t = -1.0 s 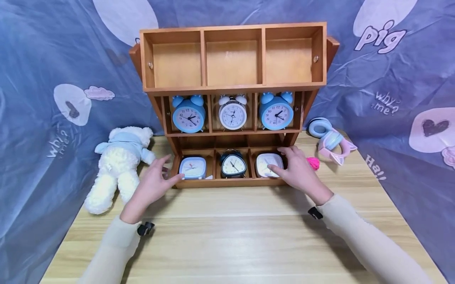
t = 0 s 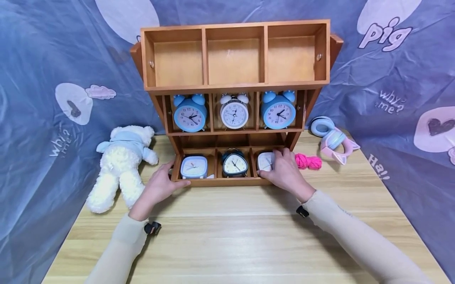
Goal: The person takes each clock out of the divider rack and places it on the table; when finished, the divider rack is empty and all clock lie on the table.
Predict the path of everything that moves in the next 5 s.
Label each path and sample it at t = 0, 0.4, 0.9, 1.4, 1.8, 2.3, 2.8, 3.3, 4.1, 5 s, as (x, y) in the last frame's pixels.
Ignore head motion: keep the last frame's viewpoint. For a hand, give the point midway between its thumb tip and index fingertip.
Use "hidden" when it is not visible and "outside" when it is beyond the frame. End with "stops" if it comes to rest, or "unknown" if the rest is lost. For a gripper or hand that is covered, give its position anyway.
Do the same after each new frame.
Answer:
white square alarm clock: (271, 163) (270, 163) (269, 162) (270, 161) (272, 159) (275, 158) (290, 159) (311, 164) (317, 176) (313, 173)
right hand: (272, 163) (271, 164) (271, 163) (273, 161) (276, 159) (280, 158) (295, 158) (316, 163) (321, 175) (317, 170)

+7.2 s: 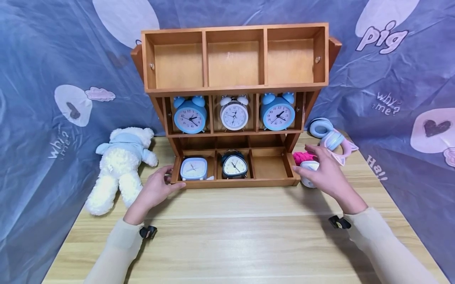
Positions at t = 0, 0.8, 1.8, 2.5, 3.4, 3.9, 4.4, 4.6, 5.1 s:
dark green triangular alarm clock: (234, 166) (234, 166) (234, 165) (233, 165) (233, 164) (233, 161) (233, 159) (235, 160) (246, 161)
right hand: (306, 156) (268, 158) (235, 164) (233, 165) (233, 165) (233, 162) (234, 160) (235, 159) (246, 160)

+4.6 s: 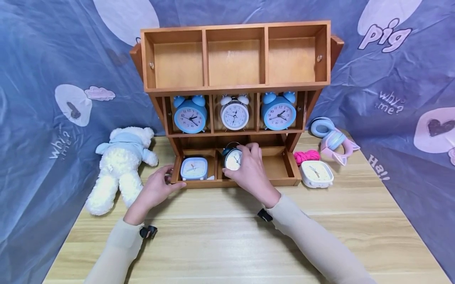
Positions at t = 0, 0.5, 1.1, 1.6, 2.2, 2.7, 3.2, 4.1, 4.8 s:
dark green triangular alarm clock: (235, 159) (246, 161) (262, 161) (276, 161) (299, 162) (312, 163) (322, 165) (346, 167) (355, 171)
right hand: (235, 159) (246, 160) (262, 161) (277, 160) (301, 162) (316, 162) (326, 162) (353, 164) (362, 166)

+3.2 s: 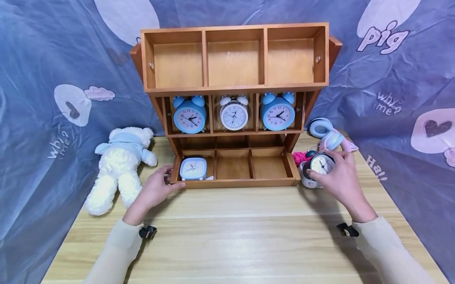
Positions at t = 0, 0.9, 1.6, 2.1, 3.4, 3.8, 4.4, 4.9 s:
dark green triangular alarm clock: (321, 165) (345, 168) (353, 171) (356, 174) (356, 180) stops
right hand: (325, 163) (351, 165) (360, 166) (365, 169) (364, 175) stops

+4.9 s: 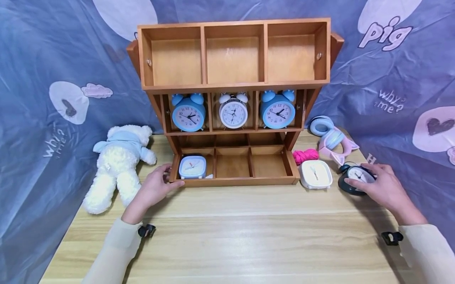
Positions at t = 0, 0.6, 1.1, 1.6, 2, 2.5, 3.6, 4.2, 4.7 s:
right hand: (364, 173) (353, 165) (324, 167) (298, 168) (280, 170) (246, 170) (198, 164) (191, 164) (190, 165)

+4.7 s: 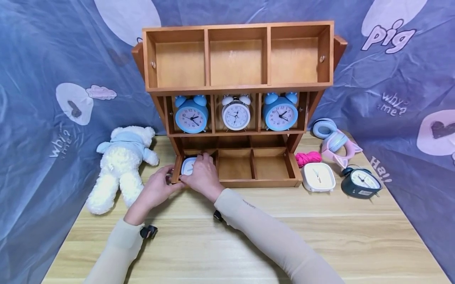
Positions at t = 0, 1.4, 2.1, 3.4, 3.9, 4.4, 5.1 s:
light blue square alarm clock: (194, 168) (194, 164) (194, 168) (194, 198) (194, 201) (193, 203) (193, 205)
right hand: (192, 167) (192, 163) (192, 168) (192, 200) (192, 203) (191, 205) (195, 199)

